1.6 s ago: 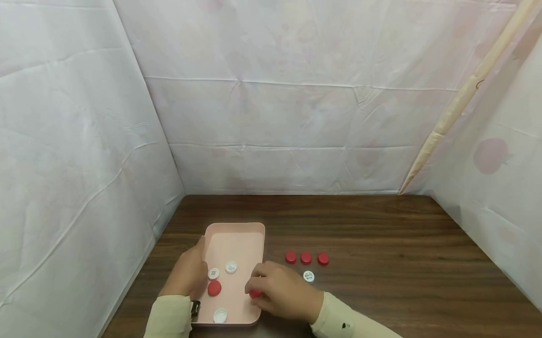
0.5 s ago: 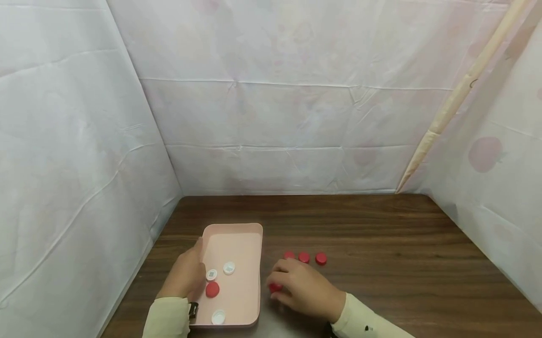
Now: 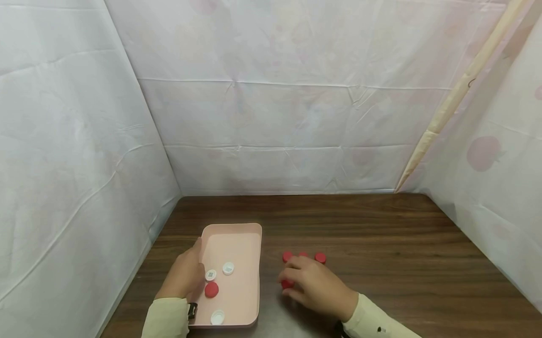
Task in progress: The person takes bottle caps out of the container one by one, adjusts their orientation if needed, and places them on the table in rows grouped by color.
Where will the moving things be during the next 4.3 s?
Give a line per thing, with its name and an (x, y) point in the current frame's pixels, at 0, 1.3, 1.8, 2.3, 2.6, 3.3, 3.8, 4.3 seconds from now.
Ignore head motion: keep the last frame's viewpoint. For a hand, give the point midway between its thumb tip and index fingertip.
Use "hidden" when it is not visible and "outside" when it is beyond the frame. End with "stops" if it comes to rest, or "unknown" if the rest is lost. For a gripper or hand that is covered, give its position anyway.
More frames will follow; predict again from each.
red bottle cap: (286, 283) (322, 258) (334, 257) stops
right hand: (281, 292) (316, 265) (327, 261) (332, 264) (334, 265) (335, 265) stops

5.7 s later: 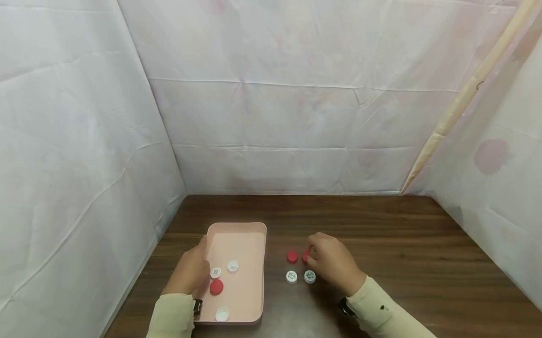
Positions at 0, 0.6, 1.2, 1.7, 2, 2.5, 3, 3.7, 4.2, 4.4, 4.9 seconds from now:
white bottle cap with square print: (233, 266) (233, 266) (233, 266) (233, 266) (233, 266) (233, 266) (232, 267) (235, 273) (241, 276) stops
right hand: (308, 258) (290, 261) (269, 270) (259, 268) (250, 273) (237, 272) (235, 272) (239, 278) (241, 280) (237, 274) (236, 277)

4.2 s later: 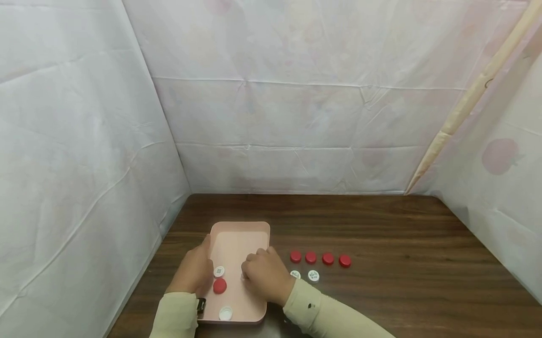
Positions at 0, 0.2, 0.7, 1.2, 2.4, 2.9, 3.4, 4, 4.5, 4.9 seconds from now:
white bottle cap with square print: (244, 275) (245, 275) (247, 275) (249, 273) (278, 272) (295, 275) (310, 276) (327, 277) stops
right hand: (245, 280) (240, 273) (239, 276) (242, 276) (277, 280) (295, 283) (310, 283) (327, 282) stops

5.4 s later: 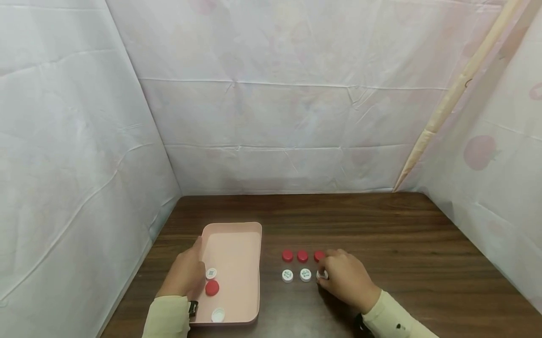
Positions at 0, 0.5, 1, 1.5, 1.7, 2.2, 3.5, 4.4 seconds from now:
right hand: (320, 282) (321, 282) (318, 279) (307, 278) (303, 276) (289, 276) (248, 280) (218, 307)

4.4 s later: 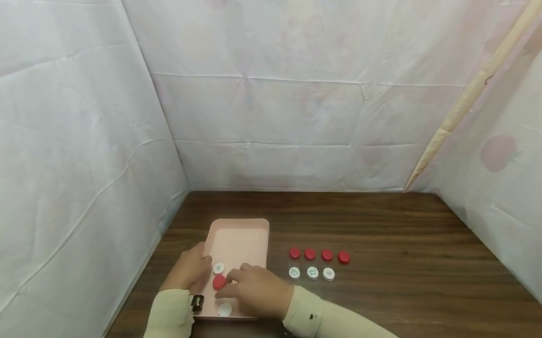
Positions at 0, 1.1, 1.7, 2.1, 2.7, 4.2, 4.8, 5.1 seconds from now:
white bottle cap with green print: (224, 309) (228, 309) (231, 306) (238, 302) (250, 298) (309, 277) (326, 272) (334, 271)
right hand: (225, 303) (225, 317) (226, 309) (233, 306) (245, 304) (308, 286) (326, 282) (336, 279)

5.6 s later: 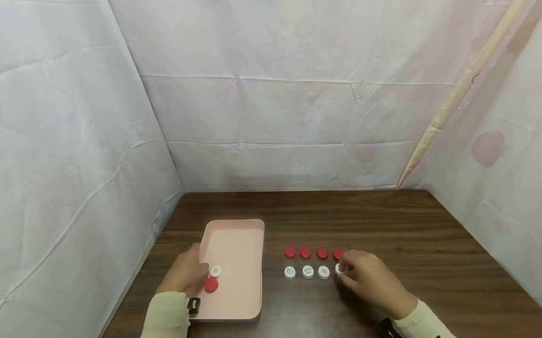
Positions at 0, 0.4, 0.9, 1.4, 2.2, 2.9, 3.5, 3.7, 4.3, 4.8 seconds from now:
right hand: (340, 276) (341, 277) (341, 277) (342, 279) (341, 279) (341, 281) (333, 278) (318, 279) (279, 280) (263, 284)

